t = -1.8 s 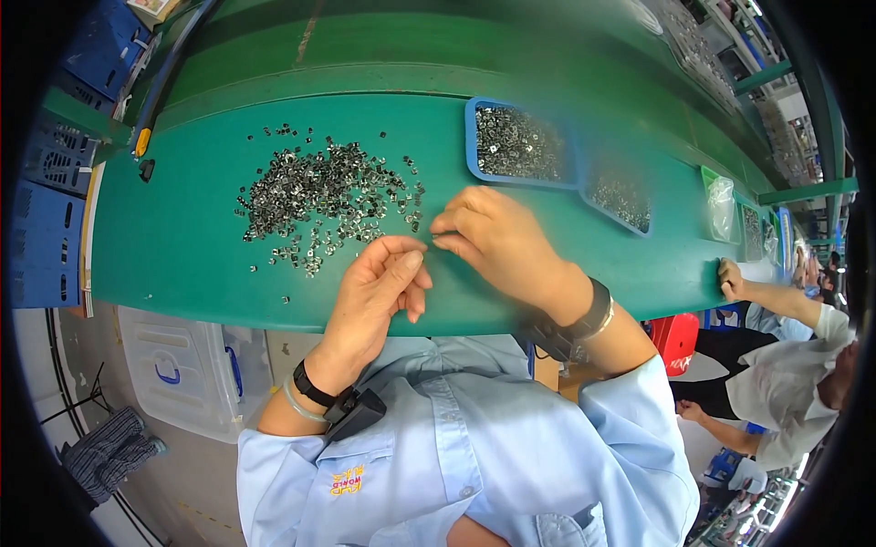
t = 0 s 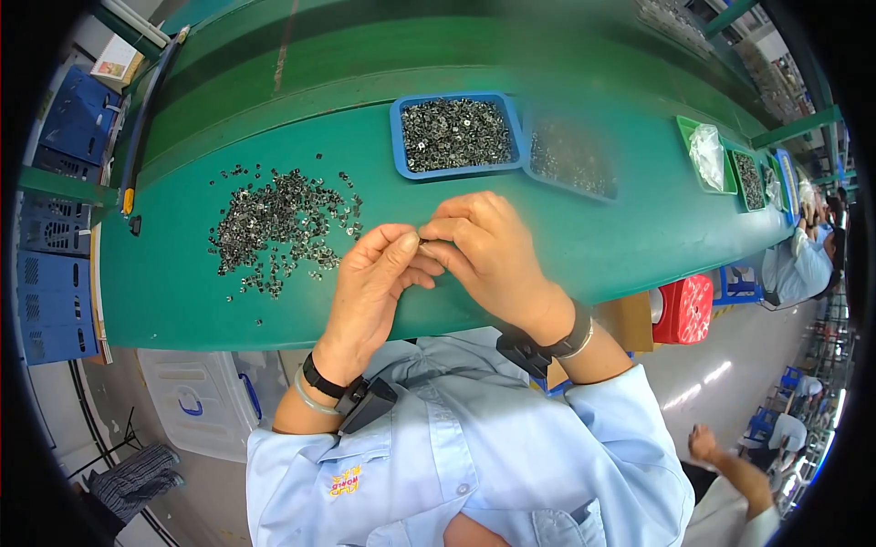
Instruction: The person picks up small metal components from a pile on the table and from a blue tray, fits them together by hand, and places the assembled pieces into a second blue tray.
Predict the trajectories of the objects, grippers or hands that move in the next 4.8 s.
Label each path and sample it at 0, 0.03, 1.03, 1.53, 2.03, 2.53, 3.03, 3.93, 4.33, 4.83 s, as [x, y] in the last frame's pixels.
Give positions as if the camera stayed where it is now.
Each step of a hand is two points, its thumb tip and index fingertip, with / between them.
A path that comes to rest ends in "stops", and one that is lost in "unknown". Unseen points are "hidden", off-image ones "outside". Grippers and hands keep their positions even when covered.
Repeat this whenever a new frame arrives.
small dark metal component: [420, 241] [422, 241] [422, 259] [428, 259] [432, 277] [432, 273] [446, 204] hidden hidden hidden
small dark metal component: hidden hidden hidden hidden hidden hidden hidden [379, 238] [417, 253] [424, 256]
left hand: [410, 235]/[422, 235] [412, 236]/[425, 238] [408, 254]/[421, 257] [413, 253]/[421, 260] [408, 269]/[425, 278] [405, 259]/[422, 276] [401, 261]/[415, 267] [364, 255]/[381, 253] [402, 251]/[419, 255] [411, 254]/[423, 253]
right hand: [435, 249]/[434, 233] [436, 250]/[435, 233] [433, 268]/[436, 256] [440, 264]/[441, 256] [438, 283]/[442, 270] [437, 281]/[440, 269] [457, 209]/[454, 201] [391, 242]/[388, 227] [425, 263]/[425, 243] [431, 265]/[430, 247]

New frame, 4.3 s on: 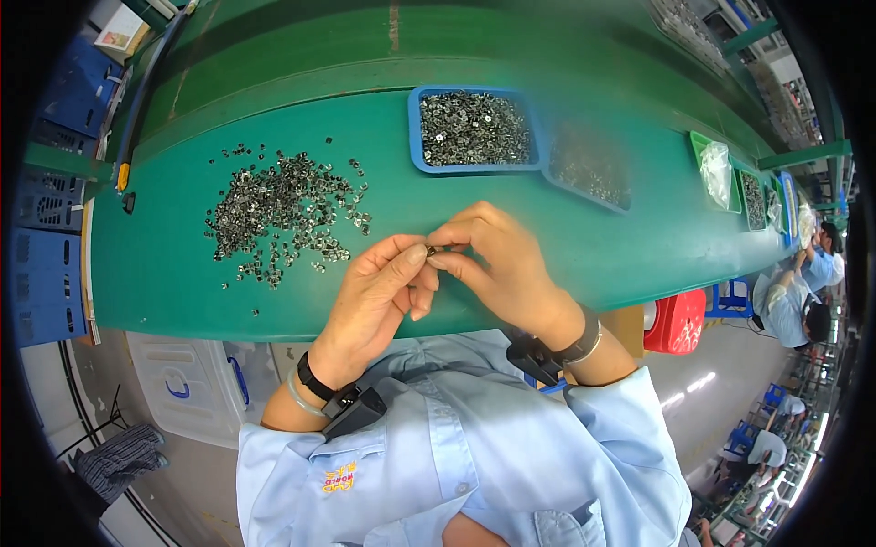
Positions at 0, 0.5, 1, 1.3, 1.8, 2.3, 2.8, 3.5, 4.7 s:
small dark metal component: [430, 250] [435, 254] [426, 257] [427, 266] [435, 263] [435, 278] [435, 272] hidden hidden
small dark metal component: hidden hidden hidden hidden hidden hidden hidden [367, 193] [444, 264]
left hand: [415, 247]/[431, 252] [423, 251]/[434, 250] [413, 254]/[428, 255] [414, 259]/[424, 269] [416, 254]/[428, 265] [415, 263]/[426, 275] [411, 254]/[428, 275] [368, 271]/[385, 266] [430, 260]/[440, 268]
right hand: [437, 261]/[439, 241] [442, 263]/[443, 246] [437, 264]/[440, 249] [434, 277]/[439, 263] [444, 271]/[447, 258] [440, 282]/[445, 273] [441, 277]/[445, 268] [382, 193]/[374, 181] [451, 274]/[454, 261]

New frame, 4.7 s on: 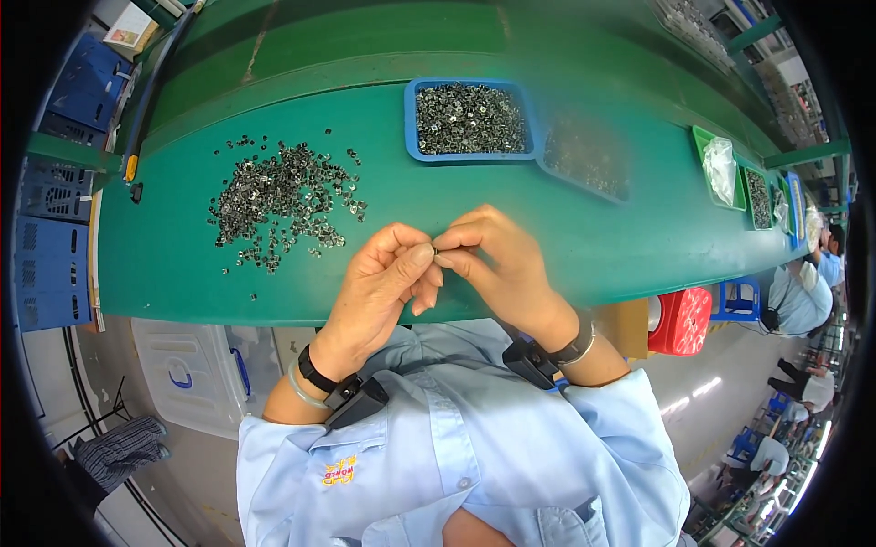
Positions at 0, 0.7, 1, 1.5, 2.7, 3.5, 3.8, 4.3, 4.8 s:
small dark metal component: hidden hidden hidden hidden [349, 172] [418, 241] stops
left hand: [420, 244]/[431, 253] [409, 243]/[425, 251] [408, 250]/[424, 258] [403, 237]/[417, 258] [349, 239]/[369, 234] [406, 237]/[428, 240] [406, 242]/[422, 240] [399, 244]/[412, 248] [403, 243]/[414, 249]
right hand: [442, 259]/[444, 246] [434, 263]/[440, 251] [436, 269]/[440, 259] [430, 263]/[434, 251] [357, 184]/[359, 168] [425, 262]/[430, 236] [428, 251]/[431, 233] [422, 258]/[425, 244] [429, 255]/[429, 244]

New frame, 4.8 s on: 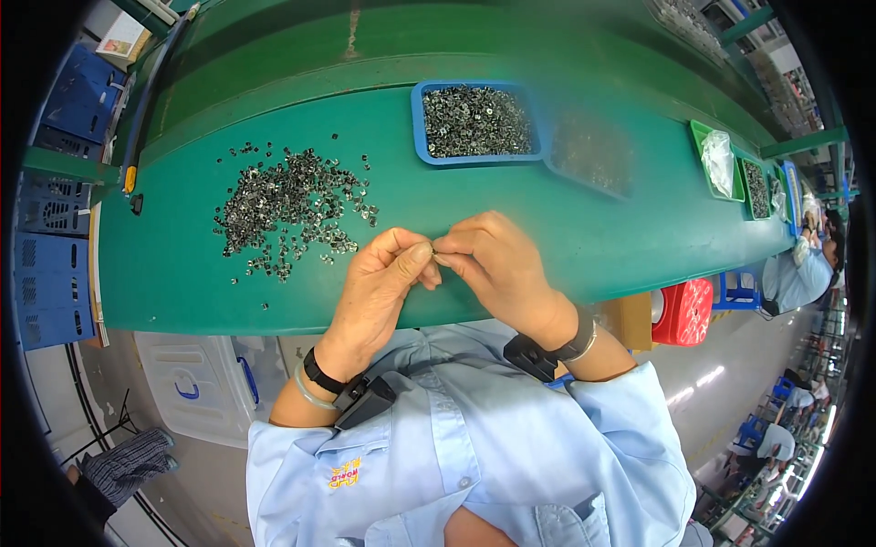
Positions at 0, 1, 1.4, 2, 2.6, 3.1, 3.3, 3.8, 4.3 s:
small dark metal component: [433, 249] [445, 250] [440, 260] [441, 262] [446, 260] [441, 238] hidden hidden hidden
small dark metal component: hidden hidden hidden hidden hidden hidden hidden [376, 208] [405, 248]
left hand: [419, 247]/[430, 252] [419, 244]/[433, 256] [416, 250]/[431, 257] [424, 254]/[433, 261] [427, 249]/[436, 262] [422, 245]/[434, 249] [403, 263]/[416, 261] [367, 262]/[381, 258] [388, 240]/[411, 242]
right hand: [444, 257]/[446, 247] [448, 260]/[453, 247] [447, 267]/[450, 257] [446, 267]/[449, 260] [449, 264]/[453, 252] [451, 234]/[455, 222] [465, 140]/[467, 125] [390, 215]/[387, 199] [416, 257]/[418, 237]

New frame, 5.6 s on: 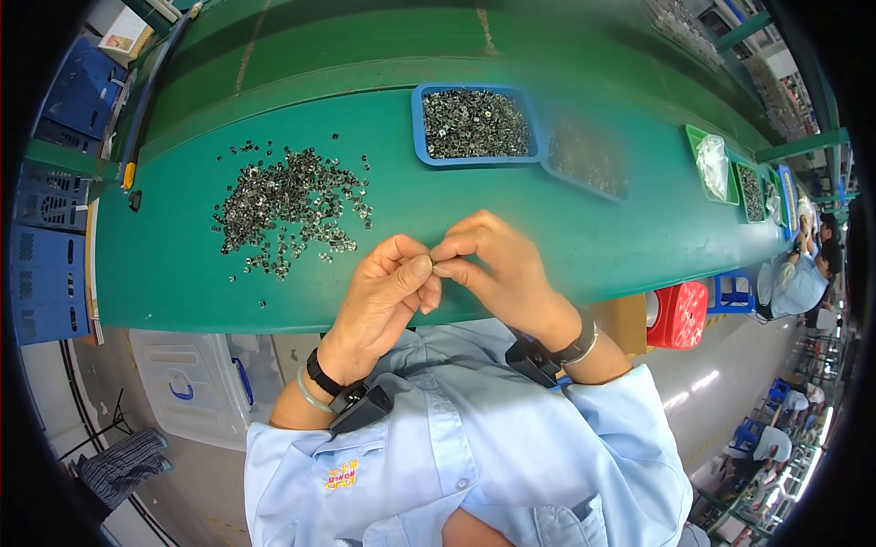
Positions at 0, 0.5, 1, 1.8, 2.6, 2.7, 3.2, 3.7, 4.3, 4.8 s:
small dark metal component: [364, 157] [364, 157] [364, 157] [364, 157] [364, 157] [365, 157] [414, 237] [433, 252] stops
right hand: [439, 270]/[442, 255] [445, 257]/[444, 245] [437, 270]/[439, 256] [438, 264]/[441, 253] [385, 148]/[375, 139] [379, 156]/[370, 148] [427, 250]/[425, 230] [446, 259]/[449, 246] stops

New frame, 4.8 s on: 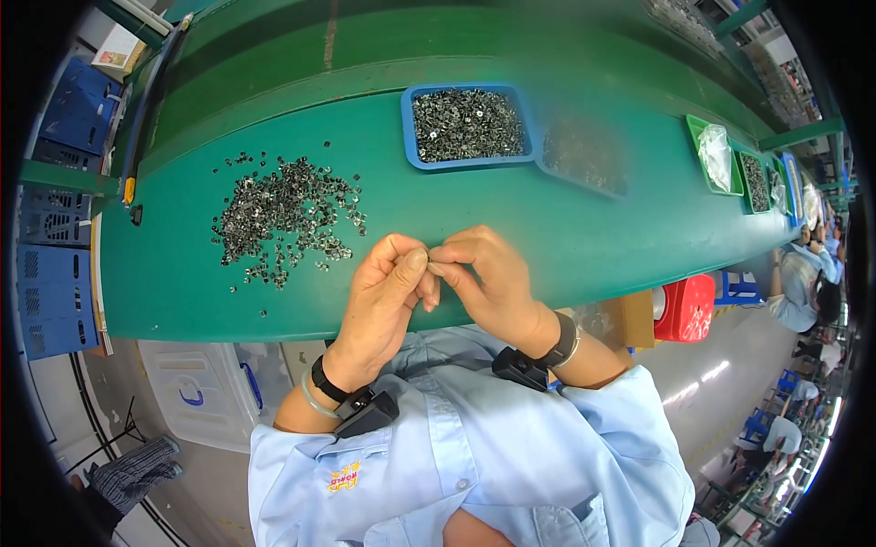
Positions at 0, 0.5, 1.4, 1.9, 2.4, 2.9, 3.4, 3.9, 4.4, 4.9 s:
small dark metal component: [428, 258] [434, 253] [439, 270] [442, 259] [411, 233] hidden hidden hidden hidden hidden
small dark metal component: [326, 144] [326, 144] [326, 144] [326, 144] [326, 144] [326, 144] [332, 140] [373, 221] [415, 252] [420, 254]
left hand: [416, 251]/[427, 261] [417, 244]/[426, 257] [423, 259]/[426, 273] [421, 243]/[436, 267] [397, 231]/[412, 227] [369, 266]/[380, 261] [370, 265]/[382, 265] [364, 239]/[383, 234] [403, 252]/[422, 247] [406, 250]/[420, 251]
right hand: [434, 268]/[439, 257] [441, 261]/[444, 249] [445, 273]/[444, 266] [449, 265]/[449, 256] [416, 248]/[420, 241] [458, 116]/[459, 106] [339, 145]/[334, 133] [387, 231]/[386, 210] [427, 262]/[426, 244] [432, 262]/[431, 241]

